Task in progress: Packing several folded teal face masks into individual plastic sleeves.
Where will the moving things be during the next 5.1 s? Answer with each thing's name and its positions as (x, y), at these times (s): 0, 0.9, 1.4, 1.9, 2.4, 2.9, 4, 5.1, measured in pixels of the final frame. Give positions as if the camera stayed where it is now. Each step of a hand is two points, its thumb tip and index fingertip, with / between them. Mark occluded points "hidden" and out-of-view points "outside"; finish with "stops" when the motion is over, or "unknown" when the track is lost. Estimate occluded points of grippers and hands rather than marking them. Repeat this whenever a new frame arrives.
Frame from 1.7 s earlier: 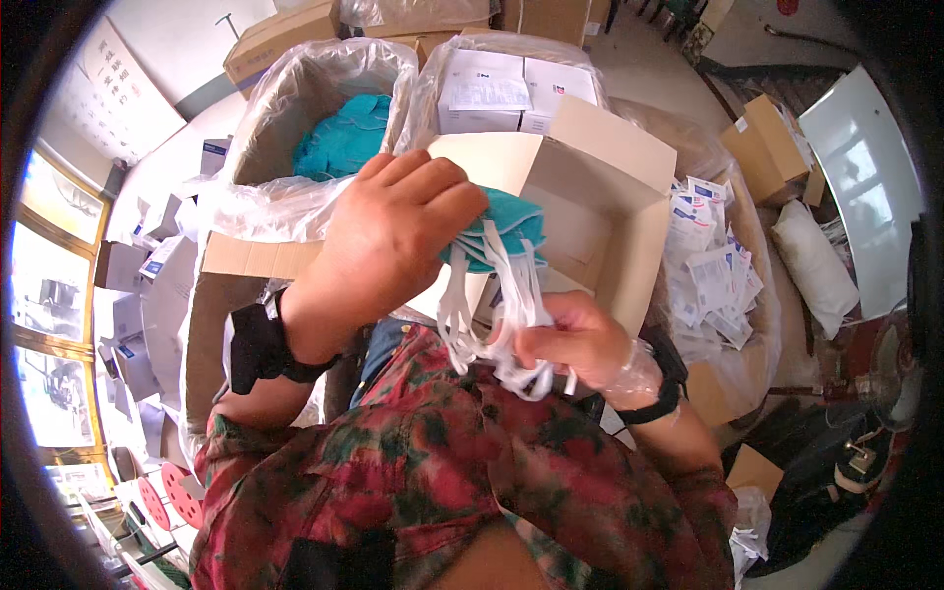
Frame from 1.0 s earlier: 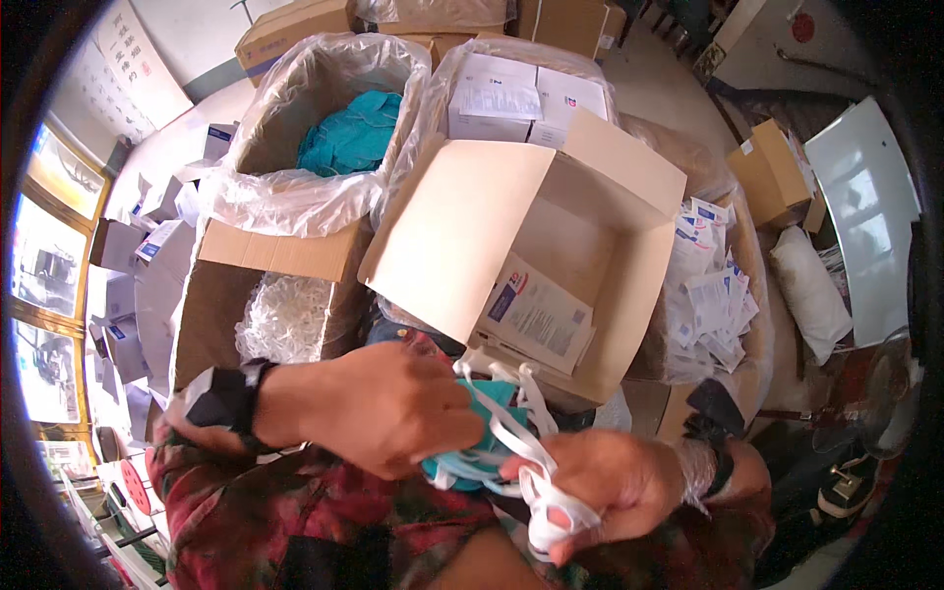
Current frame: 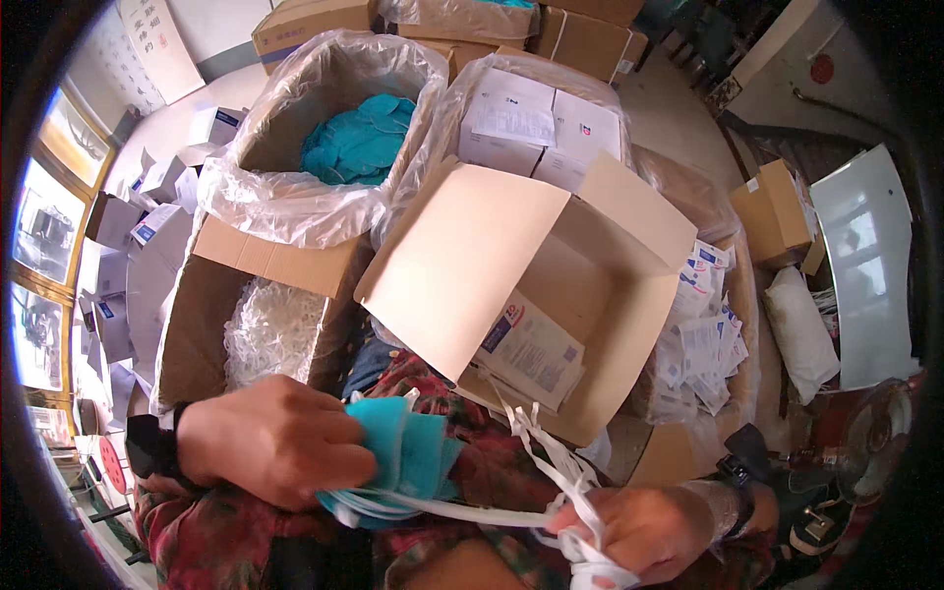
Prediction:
stack of folded teal masks: (392, 457) (532, 238) (414, 263) (298, 292) (524, 248) (498, 246) hidden hidden
bunch of white elastic straps: (583, 528) (493, 367) (526, 428) (697, 451) (542, 326) (555, 331) (586, 310) (466, 304)
left hand: (315, 462)/(304, 440) (478, 255)/(494, 231) (496, 405)/(520, 369) (295, 345)/(282, 327) (473, 276)/(478, 252) (477, 277)/(474, 248) (385, 181)/(390, 184) (470, 342)/(490, 268)
right hand: (614, 585)/(601, 573) (498, 389)/(470, 361) (539, 479)/(516, 466) (665, 525)/(648, 496) (532, 308)/(523, 282) (522, 364)/(519, 332) (565, 328)/(566, 325) (477, 354)/(457, 309)

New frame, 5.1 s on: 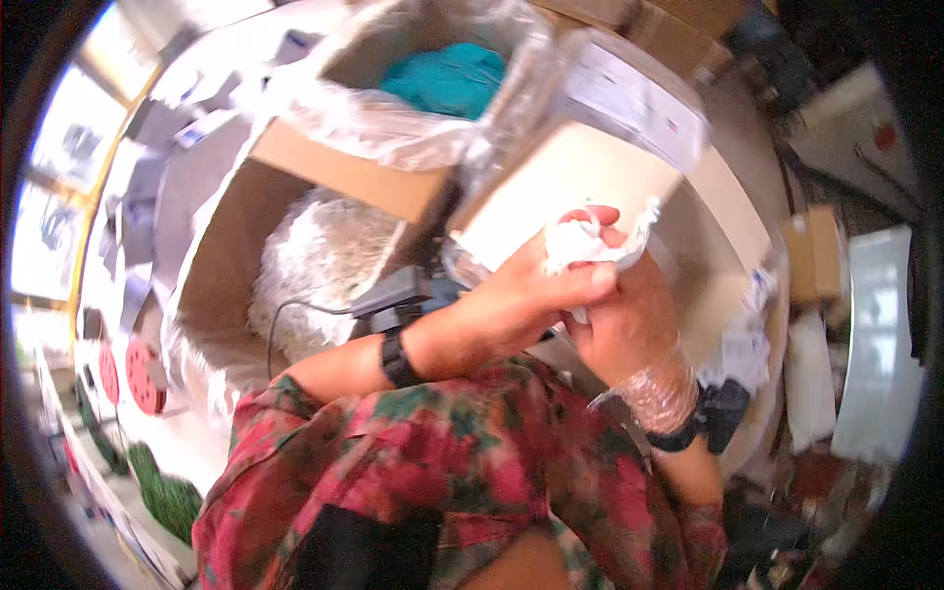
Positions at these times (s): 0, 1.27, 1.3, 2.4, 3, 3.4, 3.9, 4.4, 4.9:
white and blue printed mask sleeve: hidden (589, 315) (592, 317) (654, 325) (641, 332) (661, 370) (637, 354) (629, 348) (632, 396)
left hand: (608, 278)/(610, 217) (424, 195)/(431, 185) (454, 199)/(460, 190) (644, 266)/(636, 265) (642, 224)/(625, 243) (520, 132)/(522, 148) (639, 301)/(633, 297) (635, 258)/(618, 276) (508, 211)/(503, 200)
right hand: (579, 300)/(574, 250) (598, 274)/(601, 259) (595, 278)/(600, 263) (651, 298)/(664, 289) (650, 310)/(659, 311) (684, 377)/(706, 368) (648, 318)/(667, 312) (646, 329)/(655, 325) (670, 377)/(688, 361)

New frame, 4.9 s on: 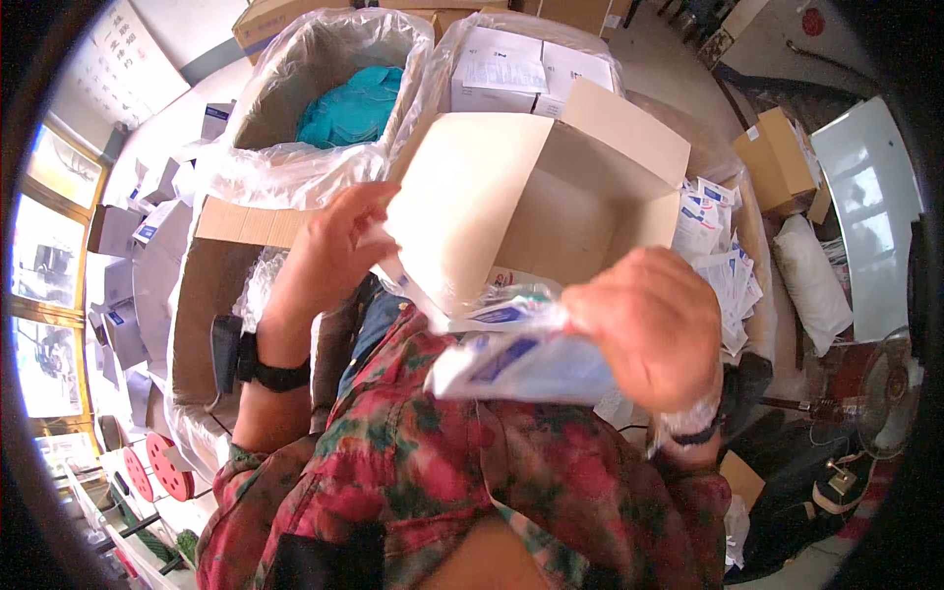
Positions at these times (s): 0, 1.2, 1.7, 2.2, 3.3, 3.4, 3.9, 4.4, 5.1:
white and blue printed mask sleeve: (524, 361) (524, 341) (529, 277) (526, 283) (527, 302) (517, 310) (523, 305) (491, 329) (579, 370)
pair of folded teal masks: hidden hidden hidden hidden (524, 268) (522, 276) (512, 284) (484, 301) (529, 325)
left hand: (394, 217)/(388, 208) (487, 318)/(500, 283) (478, 281)/(479, 256) (490, 279)/(491, 256) (467, 270)/(480, 252) (468, 281)/(482, 261) (462, 311)/(483, 264) (467, 300)/(473, 278) (498, 340)/(503, 308)
right hand: (574, 331)/(582, 308) (518, 304)/(532, 286) (519, 293)/(552, 279) (508, 288)/(529, 295) (576, 284)/(588, 218) (564, 306)/(567, 257) (551, 305)/(567, 282) (538, 328)/(559, 313) (638, 386)/(643, 375)

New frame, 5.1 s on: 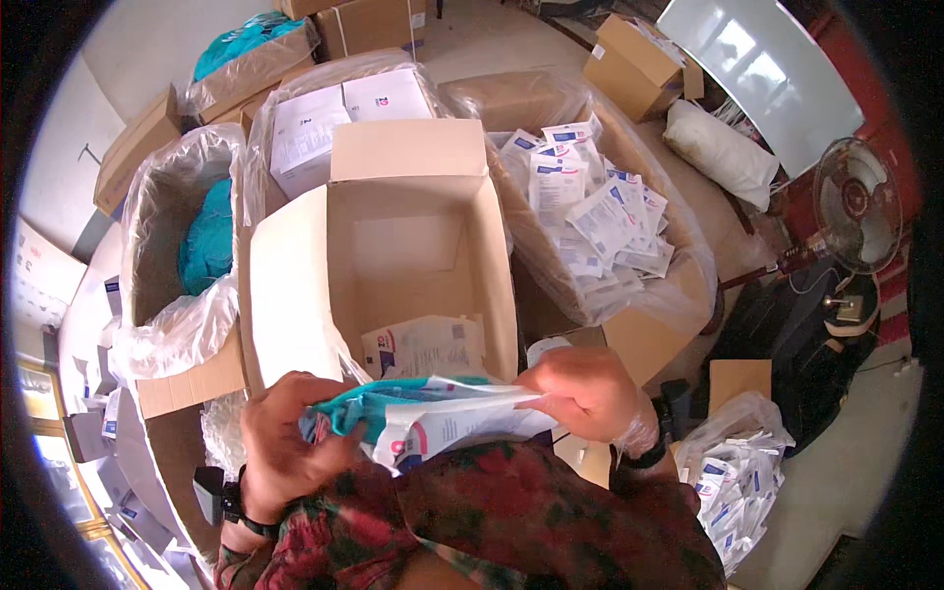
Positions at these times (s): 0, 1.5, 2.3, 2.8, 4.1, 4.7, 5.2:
white and blue printed mask sleeve: (450, 417) (619, 205) hidden hidden hidden hidden hidden
pair of folded teal masks: (376, 404) (337, 265) (335, 335) (257, 363) (276, 432) (322, 415) (331, 422)
white and blue printed mask sleeve: (425, 348) (425, 348) (425, 348) (425, 348) (404, 340) (380, 349) (356, 373)
left hand: (353, 431)/(345, 401) (287, 297)/(273, 288) (275, 337)/(269, 333) (155, 306)/(195, 313) (277, 332)/(284, 324) (348, 330)/(348, 321) (326, 315)/(325, 329)
right hand: (524, 402)/(522, 390) (647, 187)/(646, 182) (413, 356)/(406, 329) (280, 378)/(234, 319) (400, 309)/(403, 295) (384, 324)/(384, 313) (365, 360)/(369, 351)

